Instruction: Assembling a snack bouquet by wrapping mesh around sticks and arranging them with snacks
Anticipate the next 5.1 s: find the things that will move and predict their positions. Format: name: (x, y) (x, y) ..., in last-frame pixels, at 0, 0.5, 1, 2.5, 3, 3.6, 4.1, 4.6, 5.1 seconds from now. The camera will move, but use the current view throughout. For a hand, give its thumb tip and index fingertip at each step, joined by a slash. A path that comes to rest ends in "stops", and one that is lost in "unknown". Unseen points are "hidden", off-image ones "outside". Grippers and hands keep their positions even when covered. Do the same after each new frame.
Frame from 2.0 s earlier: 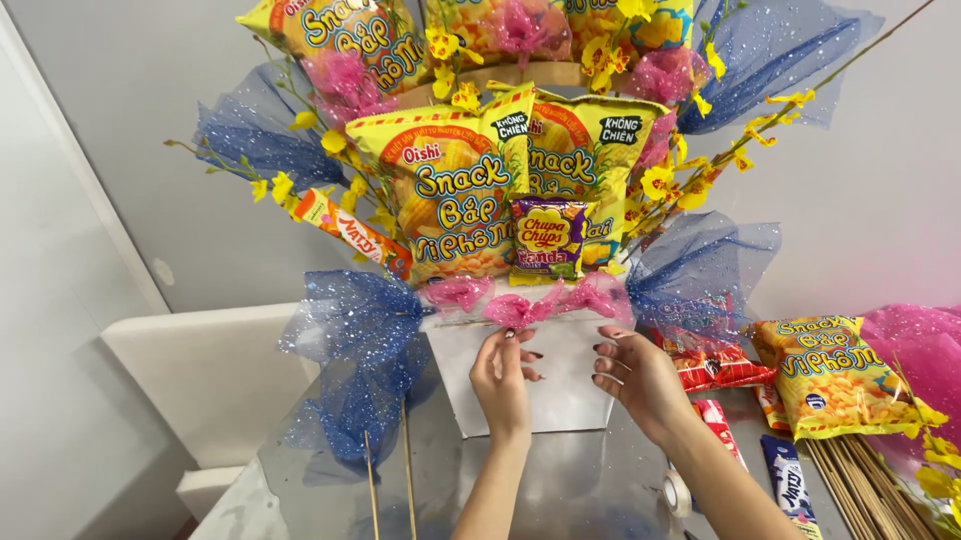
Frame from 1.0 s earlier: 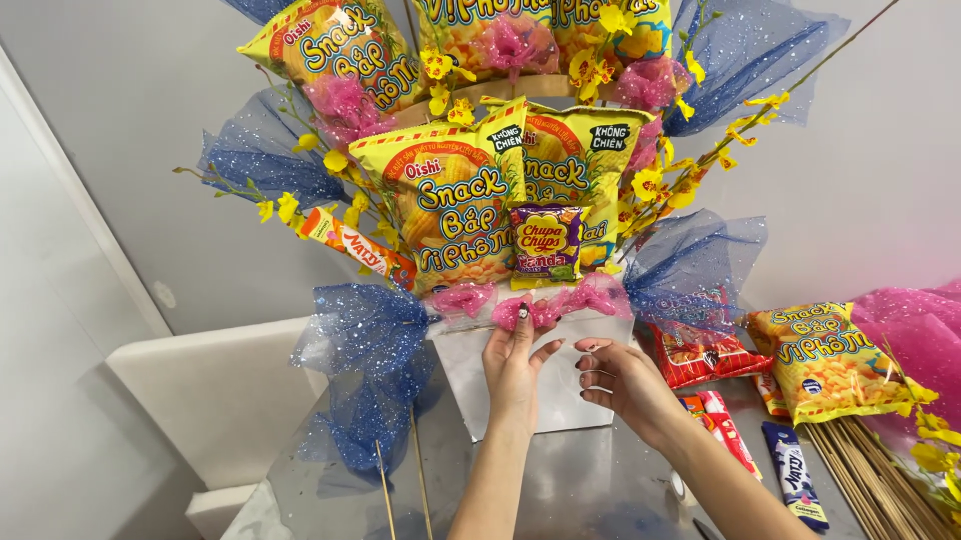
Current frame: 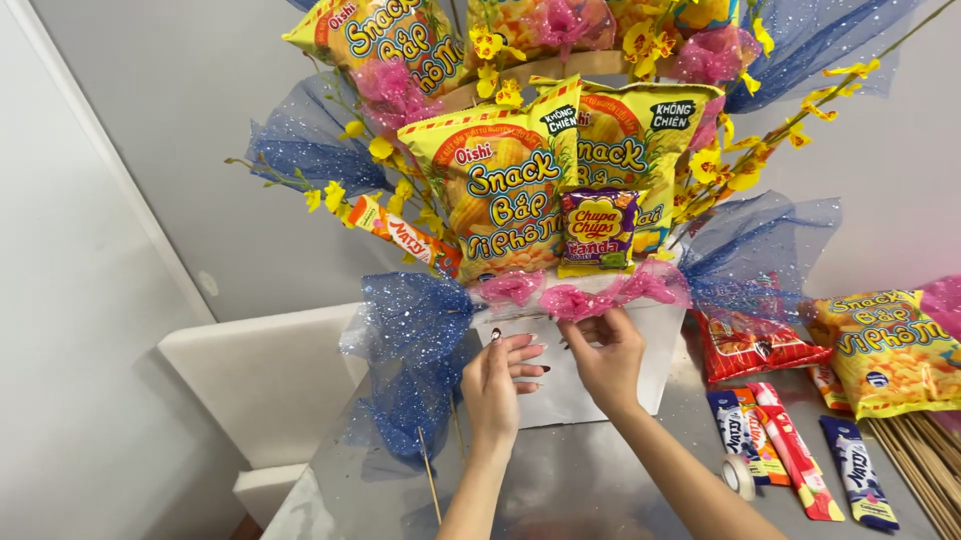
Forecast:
left hand: (497, 341)/(533, 339) (511, 347)/(548, 347) (526, 362)/(558, 361) outside outside outside/(749, 535) outside outside outside
right hand: (569, 319)/(580, 327) (574, 319)/(576, 324) (570, 324)/(579, 318) (788, 501)/(735, 473) (783, 504)/(721, 476) outside/(806, 521) outside outside outside

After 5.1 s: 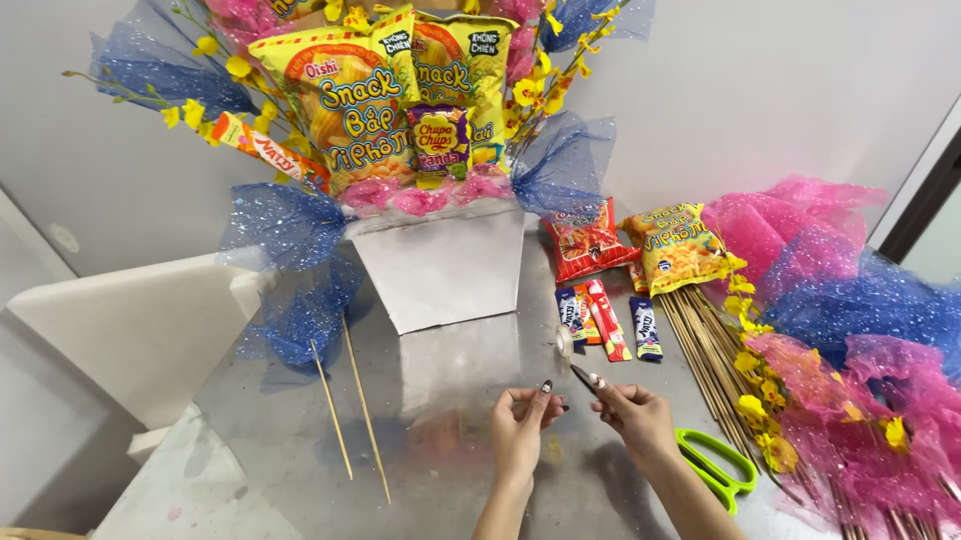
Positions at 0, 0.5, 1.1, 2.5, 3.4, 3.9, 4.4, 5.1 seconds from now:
small pink glitter mesh strip: (799, 372) (799, 372) (799, 372) (703, 370) (701, 367) (686, 373) stops
left hand: (543, 388)/(541, 397) (541, 388)/(552, 414) (595, 368)/(618, 416) (695, 367)/(701, 370) (681, 371)/(666, 373) (680, 386)/(664, 374) (689, 385)/(678, 375) (673, 378)/(671, 377)
right hand: (599, 384)/(607, 396) (668, 375)/(665, 402) (802, 400)/(814, 378) (731, 380)/(728, 362) (765, 384)/(762, 383) (715, 401)/(704, 391) (720, 399)/(711, 394) (712, 399)/(713, 390)

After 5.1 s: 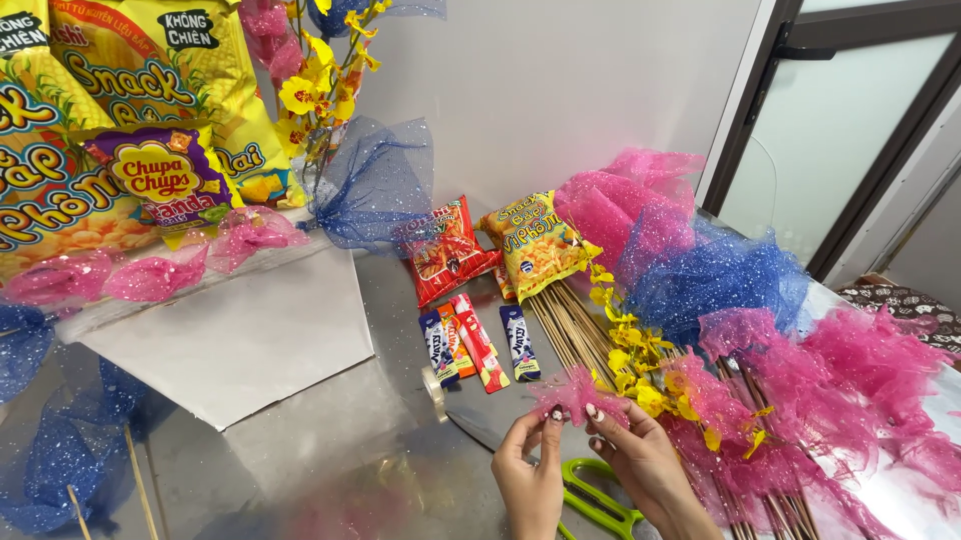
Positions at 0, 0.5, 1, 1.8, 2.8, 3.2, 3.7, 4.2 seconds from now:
left hand: (554, 418)/(553, 412) (572, 424)/(569, 422) (584, 431)/(582, 440) (584, 432)/(576, 444) (517, 418)/(515, 413) (503, 416)/(499, 414) (506, 414)/(503, 413) (499, 420)/(496, 417)
right hand: (597, 419)/(597, 406) (597, 423)/(587, 425) (595, 431)/(591, 422) (607, 423)/(590, 421) (628, 410)/(619, 406) (622, 412)/(627, 378) (642, 402)/(638, 364) (692, 314)/(680, 305)

